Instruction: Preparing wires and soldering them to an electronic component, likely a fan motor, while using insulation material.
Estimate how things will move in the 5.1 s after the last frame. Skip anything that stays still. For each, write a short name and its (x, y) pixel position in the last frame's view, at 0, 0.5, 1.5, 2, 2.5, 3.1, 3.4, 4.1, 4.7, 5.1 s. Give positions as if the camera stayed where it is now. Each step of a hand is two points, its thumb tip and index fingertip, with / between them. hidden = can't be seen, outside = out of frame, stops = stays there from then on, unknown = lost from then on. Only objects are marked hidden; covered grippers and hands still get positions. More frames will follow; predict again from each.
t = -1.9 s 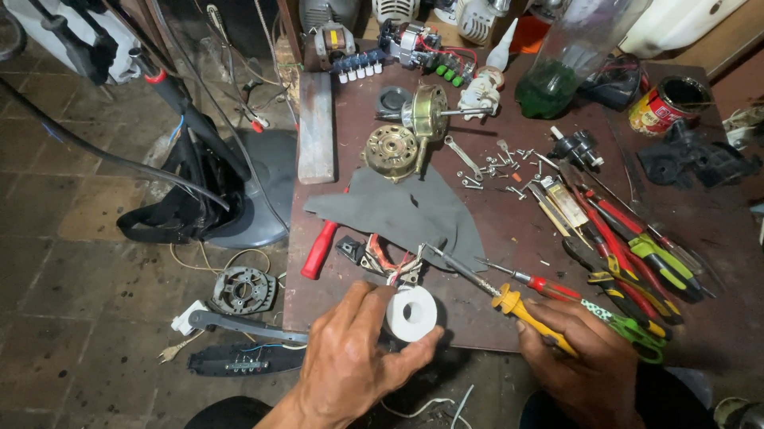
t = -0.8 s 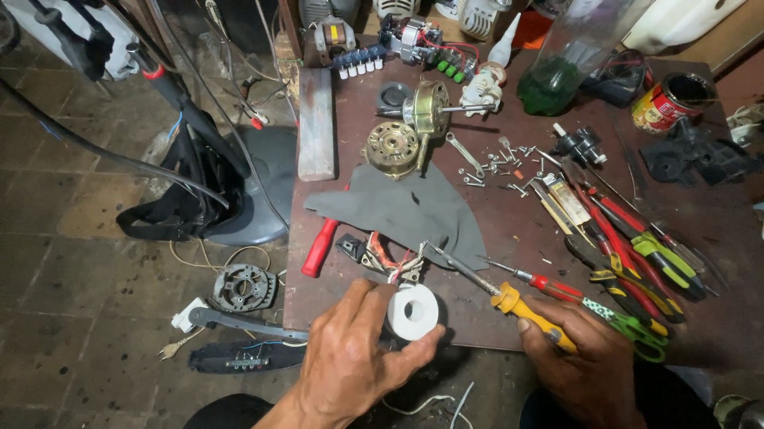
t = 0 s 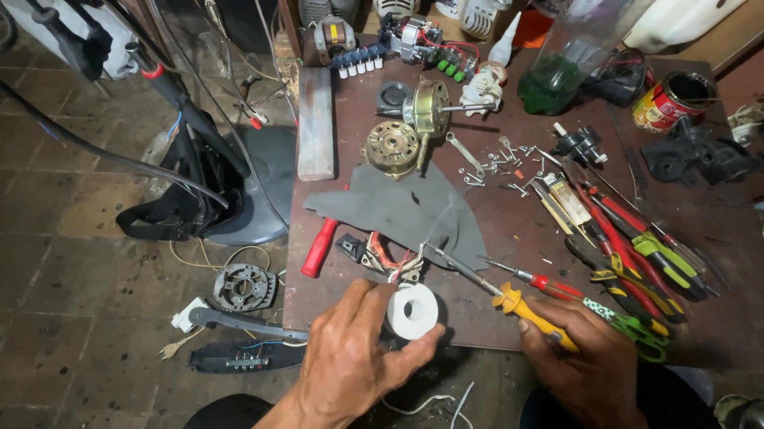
white solder wire spool: (412, 312) (413, 311) (413, 311) (414, 310) (414, 311) (415, 312) (415, 313) (377, 304) (353, 306) (355, 303)
yellow-handled soldering iron: (509, 299) (510, 298) (508, 298) (509, 298) (509, 298) (509, 298) (508, 298) (534, 289) (525, 279) (525, 278)
left hand: (437, 330)/(396, 289) (438, 331)/(396, 293) (440, 328)/(397, 292) (441, 329)/(398, 293) (442, 327)/(397, 294) (441, 331)/(397, 292) (442, 332)/(398, 294) (409, 317)/(359, 293) (386, 316)/(336, 293) (386, 311)/(337, 290)
right hand: (525, 324)/(528, 302) (524, 324)/(530, 302) (524, 324)/(529, 303) (523, 323)/(529, 304) (523, 324)/(529, 304) (524, 324)/(530, 305) (523, 325)/(529, 306) (554, 312)/(550, 308) (563, 296)/(540, 295) (563, 295)/(540, 296)

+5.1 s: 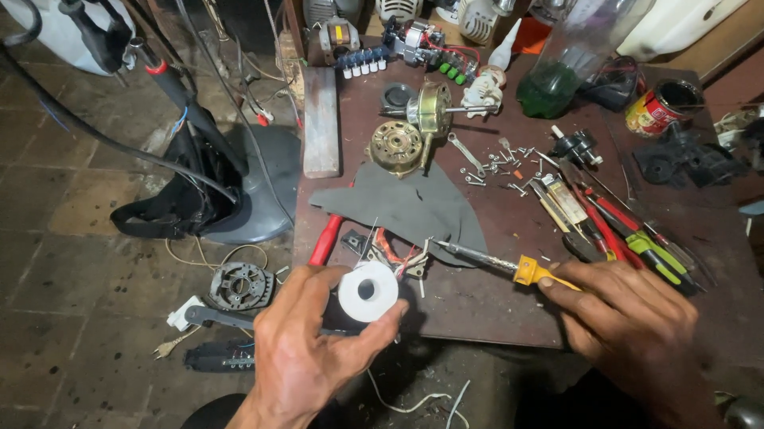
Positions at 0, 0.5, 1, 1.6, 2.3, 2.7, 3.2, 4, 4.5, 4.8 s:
yellow-handled soldering iron: (528, 272) (528, 271) (528, 270) (529, 270) (528, 268) (529, 266) (532, 271) (532, 265) (530, 268) (548, 266)
right hand: (564, 288)/(543, 289) (561, 282)/(544, 290) (563, 285)/(544, 289) (568, 284)/(547, 287) (567, 283)/(544, 284) (571, 284)/(546, 281) (567, 286)/(547, 287) (570, 283)/(546, 280) (566, 282)/(547, 283) (578, 279)/(562, 281)

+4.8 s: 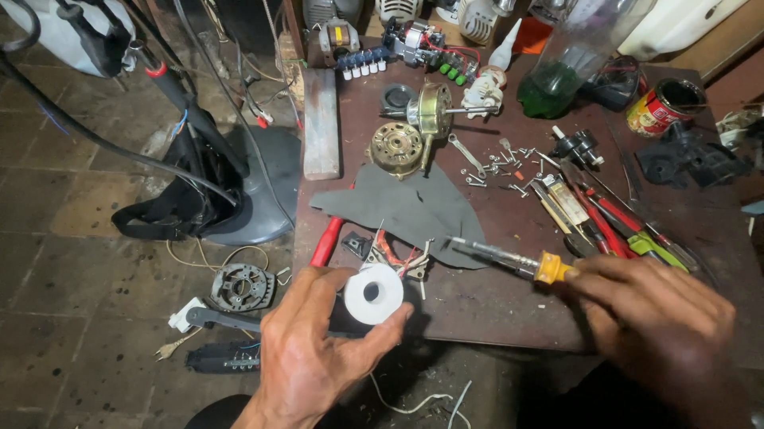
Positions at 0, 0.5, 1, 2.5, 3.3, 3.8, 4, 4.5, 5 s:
white solder wire spool: (374, 296) (365, 292) (361, 290) (357, 282) stops
yellow-handled soldering iron: (549, 268) (545, 207) (514, 179) (503, 180) stops
left hand: (402, 306)/(356, 285) (394, 304)/(350, 275) (392, 302)/(346, 271) (385, 296)/(340, 262) stops
right hand: (579, 281)/(563, 284) (612, 221)/(564, 193) (553, 166)/(522, 165) (526, 169)/(507, 169) (540, 162)/(509, 164) (533, 164)/(505, 162) stops

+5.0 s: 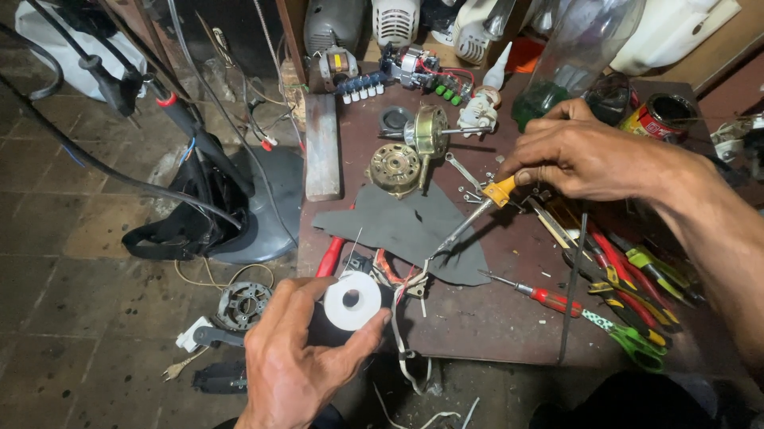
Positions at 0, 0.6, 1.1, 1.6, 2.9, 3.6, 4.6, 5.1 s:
white solder wire spool: (352, 302) (403, 323) (426, 335) (427, 327) stops
yellow-handled soldering iron: (498, 192) (552, 248) (519, 310) (507, 315) stops
left hand: (379, 315)/(336, 284) (430, 340)/(386, 301) (453, 347)/(411, 314) (452, 341)/(411, 306) stops
right hand: (524, 185)/(499, 179) (580, 262)/(569, 245) (538, 338)/(540, 315) (520, 342)/(526, 325) (519, 339)/(524, 320) (522, 338)/(522, 318) stops

